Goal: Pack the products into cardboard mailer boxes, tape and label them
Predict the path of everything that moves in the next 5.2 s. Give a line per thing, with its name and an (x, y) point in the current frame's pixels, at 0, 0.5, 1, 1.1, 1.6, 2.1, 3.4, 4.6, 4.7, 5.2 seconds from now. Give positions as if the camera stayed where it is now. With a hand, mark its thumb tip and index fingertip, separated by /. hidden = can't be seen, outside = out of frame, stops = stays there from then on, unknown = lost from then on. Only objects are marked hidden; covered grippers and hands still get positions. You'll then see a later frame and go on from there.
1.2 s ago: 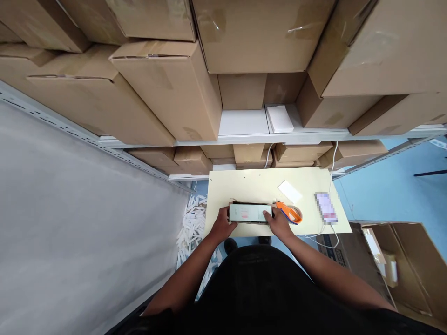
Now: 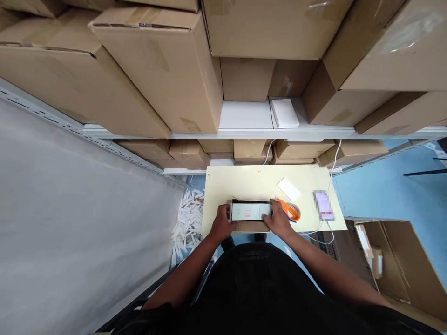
small brown cardboard mailer box: (251, 217) (253, 214) (255, 214) (256, 213) (256, 215) (260, 218) (268, 218) (267, 216) (267, 216) (261, 217)
pale green product box: (251, 211) (248, 208) (252, 208) (253, 207) (251, 209) (252, 213) (262, 215) (264, 215) (264, 215) (259, 217)
left hand: (234, 221)/(230, 207) (236, 218)/(233, 204) (238, 216)/(238, 200) (239, 214)/(240, 198) (238, 212)/(241, 199) (240, 220)/(244, 202) (243, 220)/(245, 208) (249, 220)/(244, 212) (249, 220)/(245, 215) (243, 226)/(244, 226)
right hand: (264, 213)/(268, 201) (247, 219)/(244, 198) (248, 217)/(238, 205) (248, 217)/(238, 204) (252, 216)/(242, 206) (253, 222)/(242, 212) (259, 223)/(249, 217) (287, 221)/(288, 226) (287, 223)/(290, 228) (285, 213)/(279, 209)

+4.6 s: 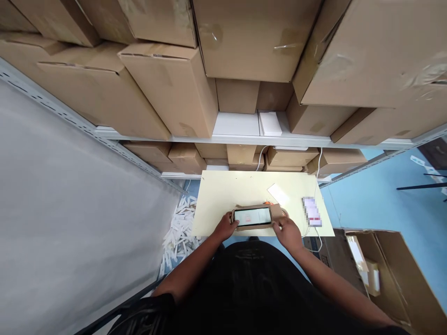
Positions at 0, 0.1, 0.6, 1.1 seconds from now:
small brown cardboard mailer box: (255, 218) (255, 217) (249, 219) (229, 245)
pale green product box: (252, 217) (252, 217) (248, 218) (225, 244)
left hand: (238, 221)/(234, 214) (238, 222)/(235, 217) (231, 226)/(233, 227) (210, 270)/(206, 255)
right hand: (273, 222)/(274, 227) (273, 224)/(276, 230) (272, 214)/(267, 212) (243, 232)/(238, 222)

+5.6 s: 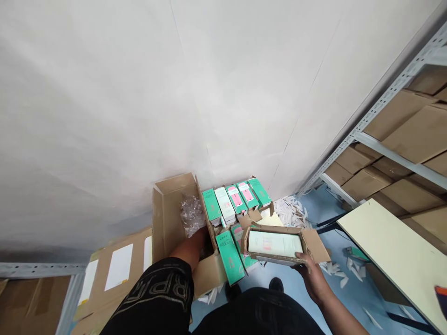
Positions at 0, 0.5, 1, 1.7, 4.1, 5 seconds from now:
small brown cardboard mailer box: (278, 246) (272, 239) (253, 242) (253, 251) outside (424, 239)
pale green product box: (275, 244) (269, 236) (251, 239) (253, 248) outside (425, 239)
small white packet: hidden hidden (201, 240) (228, 264) (426, 209) (419, 235)
right hand: (297, 251)/(297, 242) (290, 246)/(287, 237) (273, 244)/(271, 236) (271, 254)/(269, 244) outside outside

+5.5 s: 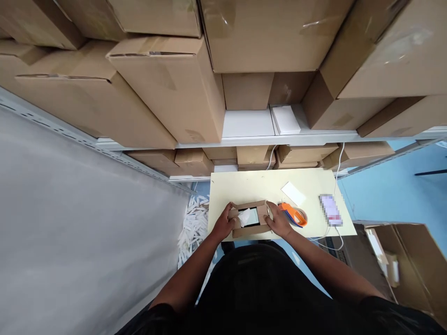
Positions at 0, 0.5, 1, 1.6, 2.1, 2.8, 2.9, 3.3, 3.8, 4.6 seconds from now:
orange and blue tape dispenser: (293, 214) (293, 214) (293, 214) (289, 212) (257, 219) (257, 218) (255, 218) (256, 216) (255, 217) (252, 218)
left hand: (235, 220)/(232, 203) (229, 220)/(235, 210) (239, 218)/(238, 219) (248, 220)/(248, 216) (237, 216)/(246, 217) (239, 217)/(243, 220) (238, 215)/(242, 220) (221, 222)/(225, 223) (231, 219)/(232, 217) (250, 230)/(237, 209)
right hand: (267, 217)/(265, 202) (263, 220)/(264, 217) (270, 221)/(272, 217) (291, 220)/(292, 219) (259, 223)/(261, 223) (256, 222)/(259, 221) (254, 221)/(259, 220) (254, 217)/(265, 217) (251, 218)/(263, 217) (250, 220)/(260, 216)

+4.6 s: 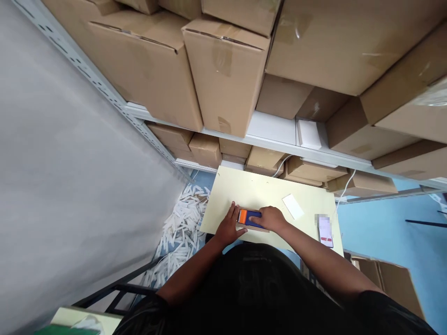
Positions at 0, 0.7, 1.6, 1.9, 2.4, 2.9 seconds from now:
small brown cardboard mailer box: (252, 220) (258, 219) (258, 219) (256, 219) (258, 209) (267, 200)
orange and blue tape dispenser: (251, 218) (290, 225) (293, 239) (288, 223) (288, 220) (293, 231)
left hand: (246, 228)/(239, 205) (246, 226)/(240, 204) (245, 226)/(241, 203) (240, 226)/(233, 202) (240, 206)/(237, 205) (263, 200)/(259, 200)
right hand: (250, 219)/(259, 218) (286, 224)/(297, 229) (288, 227)/(295, 241) (289, 226)/(291, 229) (289, 223)/(289, 229) (300, 227)/(299, 238)

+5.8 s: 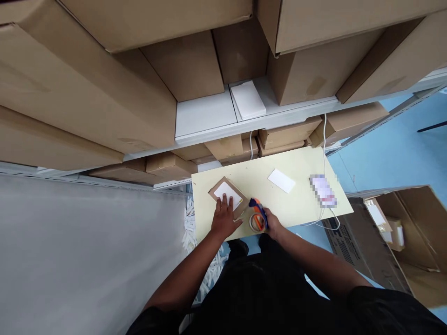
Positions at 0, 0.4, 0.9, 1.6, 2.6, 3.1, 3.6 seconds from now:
small brown cardboard mailer box: (228, 197) (224, 192) (235, 190) (233, 188) (226, 197) stops
orange and blue tape dispenser: (258, 216) (254, 194) (256, 205) (261, 227) (256, 229) (244, 235) (278, 209)
left hand: (242, 220)/(232, 197) (230, 205)/(222, 186) (238, 214)/(231, 193) (240, 207)/(233, 188) (237, 209)/(232, 187) unknown
right hand: (262, 203)/(256, 208) (256, 184)/(253, 190) (264, 199)/(258, 203) (265, 216)/(260, 224) (258, 214)/(257, 224) (239, 222)/(245, 226) (281, 193)/(278, 202)

